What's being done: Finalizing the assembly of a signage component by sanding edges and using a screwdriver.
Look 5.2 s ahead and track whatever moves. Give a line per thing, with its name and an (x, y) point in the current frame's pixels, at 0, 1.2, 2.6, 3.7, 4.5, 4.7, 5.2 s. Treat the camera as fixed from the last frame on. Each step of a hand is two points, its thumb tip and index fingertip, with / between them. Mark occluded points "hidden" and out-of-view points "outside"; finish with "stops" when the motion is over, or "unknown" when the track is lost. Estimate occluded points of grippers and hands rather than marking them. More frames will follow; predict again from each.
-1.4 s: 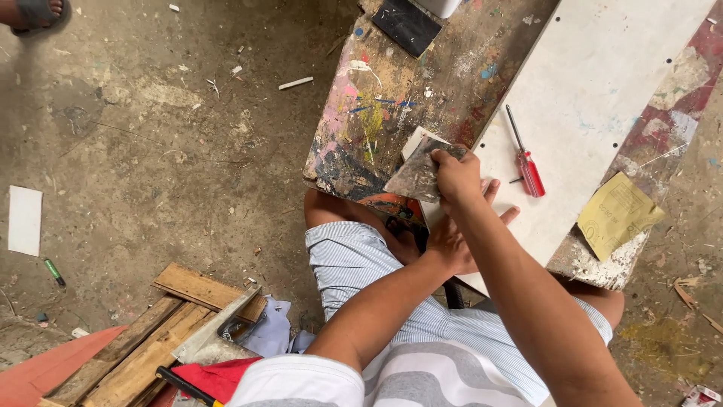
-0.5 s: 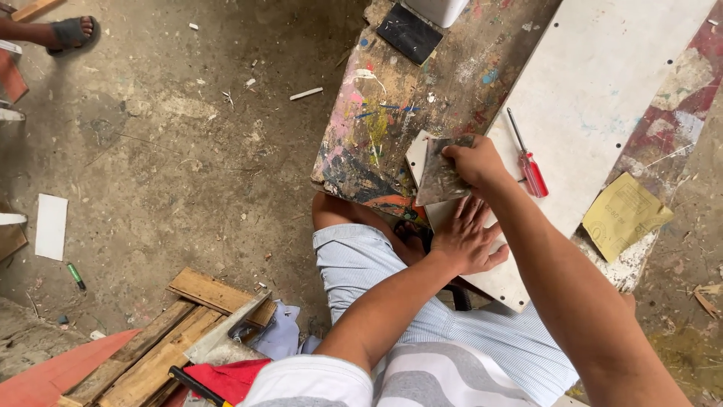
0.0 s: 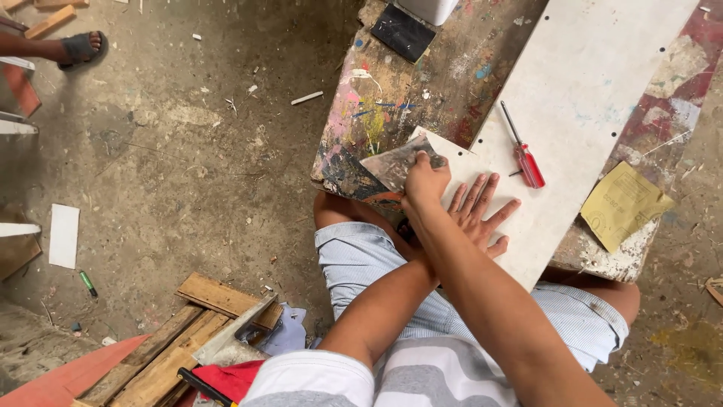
paint-stained metal scraper plate: (396, 164) (395, 138) (497, 200) (487, 202) (482, 152) (471, 166) (449, 128)
left hand: (503, 239)/(519, 200) (503, 239)/(519, 201) (413, 136)/(412, 120) (424, 135)/(415, 130) (443, 198)/(441, 169) stops
right hand: (420, 154)/(421, 157) (418, 142)/(408, 143) (477, 210)/(476, 211) (475, 213)/(467, 221) (470, 155)/(477, 142) (463, 170)/(466, 109) (428, 139)/(447, 115)

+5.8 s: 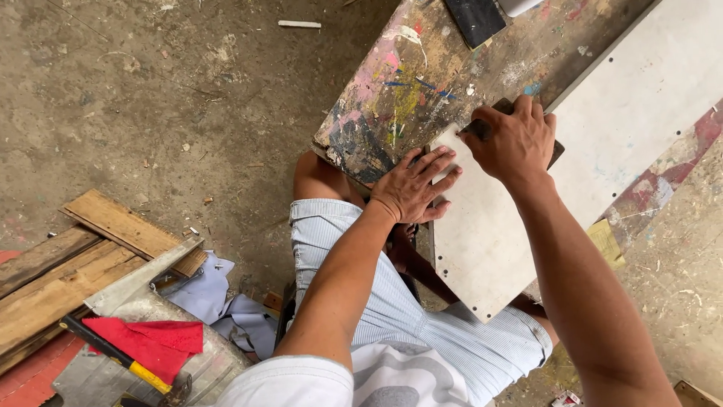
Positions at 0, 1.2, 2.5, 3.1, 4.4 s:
paint-stained metal scraper plate: (508, 131) (509, 166) (451, 176) (444, 178) (430, 167)
left hand: (448, 203)/(461, 171) (446, 199)/(452, 174) (434, 253)/(471, 214) (428, 256)/(464, 218) (416, 255)/(444, 217)
right hand: (465, 138)/(476, 122) (503, 150)/(512, 130) (466, 154)/(467, 151) (464, 158)/(467, 154) (455, 154)/(461, 152)

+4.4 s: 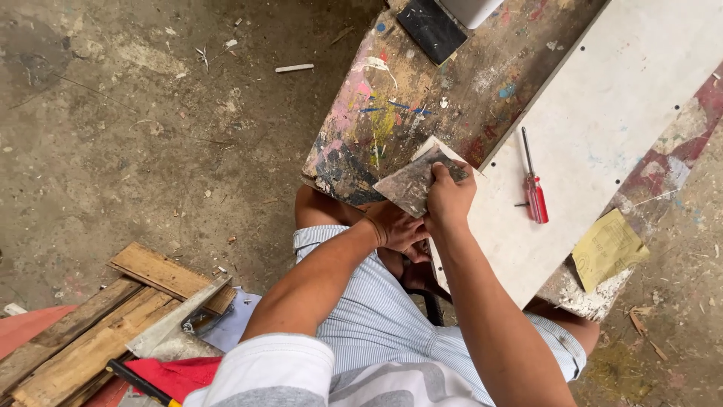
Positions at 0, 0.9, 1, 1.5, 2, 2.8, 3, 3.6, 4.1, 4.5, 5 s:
paint-stained metal scraper plate: (416, 182) (523, 123) (509, 127) (486, 136) (469, 103) (473, 142) (466, 147) (462, 125) (495, 116) (507, 137) (511, 242)
left hand: (420, 270)/(443, 228) (432, 261)/(459, 222) (432, 260)/(459, 222) (430, 259)/(457, 221) (433, 259)/(461, 220) stops
right hand: (437, 166)/(444, 164) (500, 140)/(498, 145) (482, 138)/(486, 145) (460, 153)/(463, 159) (459, 132)/(465, 135) (482, 158)/(491, 155) (475, 159)/(467, 111) (450, 142)/(448, 103) (446, 141)/(440, 126) (448, 141)/(449, 128) (485, 210)/(495, 195)

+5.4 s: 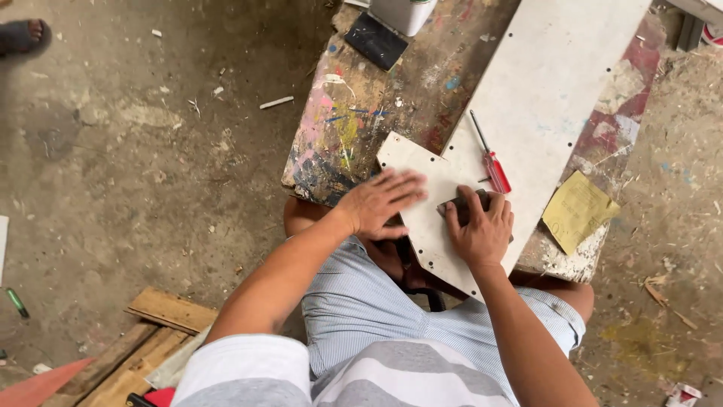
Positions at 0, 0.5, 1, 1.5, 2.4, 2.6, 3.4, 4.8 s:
red-handled screwdriver: (489, 156) (489, 156) (489, 156) (489, 156) (489, 156) (489, 156) (489, 156) (432, 134)
small black screw: (483, 180) (483, 180) (483, 180) (449, 164) (384, 133) (389, 130) hidden (398, 140)
left hand: (408, 228)/(429, 189) (394, 140)/(389, 143) (442, 153)/(443, 151) (484, 182)/(484, 180) (385, 137)/(379, 126) (390, 137)/(388, 129) (398, 140)/(400, 139) (399, 143)/(395, 142)
right hand: (449, 206)/(465, 190) (449, 207)/(465, 191) (453, 207)/(472, 189) (468, 211)/(488, 193) (466, 210)/(484, 189) (466, 209)/(481, 190) (464, 209)/(476, 194) (438, 127)/(444, 125)

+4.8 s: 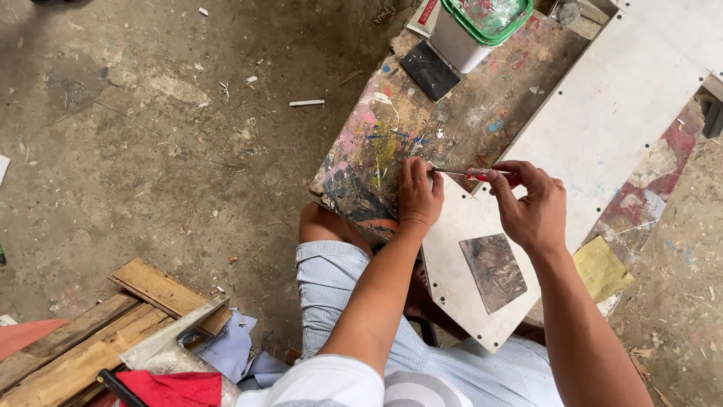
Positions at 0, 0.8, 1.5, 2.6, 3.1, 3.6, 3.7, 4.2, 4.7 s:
red-handled screwdriver: (477, 174) (476, 166) (476, 163) (452, 159) (449, 165) (446, 158) (442, 152) (441, 158) (454, 158)
right hand: (488, 169)/(492, 168) (484, 153)/(490, 158) (488, 148)/(493, 154) (450, 152)/(459, 142) (445, 137)/(470, 140) (644, 384)/(677, 382) outside outside (486, 176)/(481, 131)

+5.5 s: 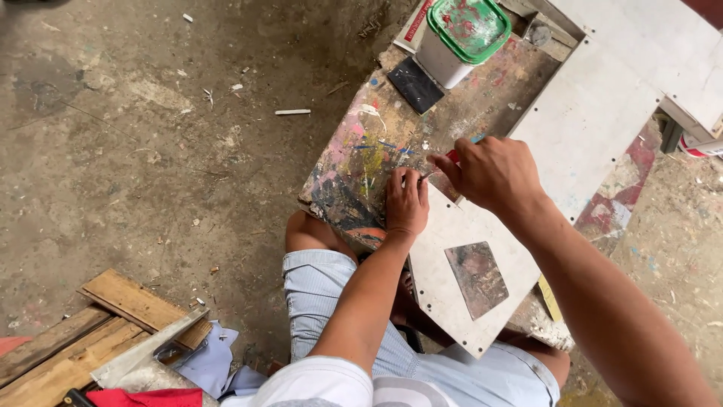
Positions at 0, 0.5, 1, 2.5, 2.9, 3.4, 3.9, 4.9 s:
right hand: (437, 162)/(464, 160) (434, 167)/(449, 164) (444, 168)/(462, 170) (442, 169)/(449, 161) (441, 176)/(448, 165) (451, 176)/(455, 167) (447, 171)/(471, 173) (450, 176)/(454, 164)

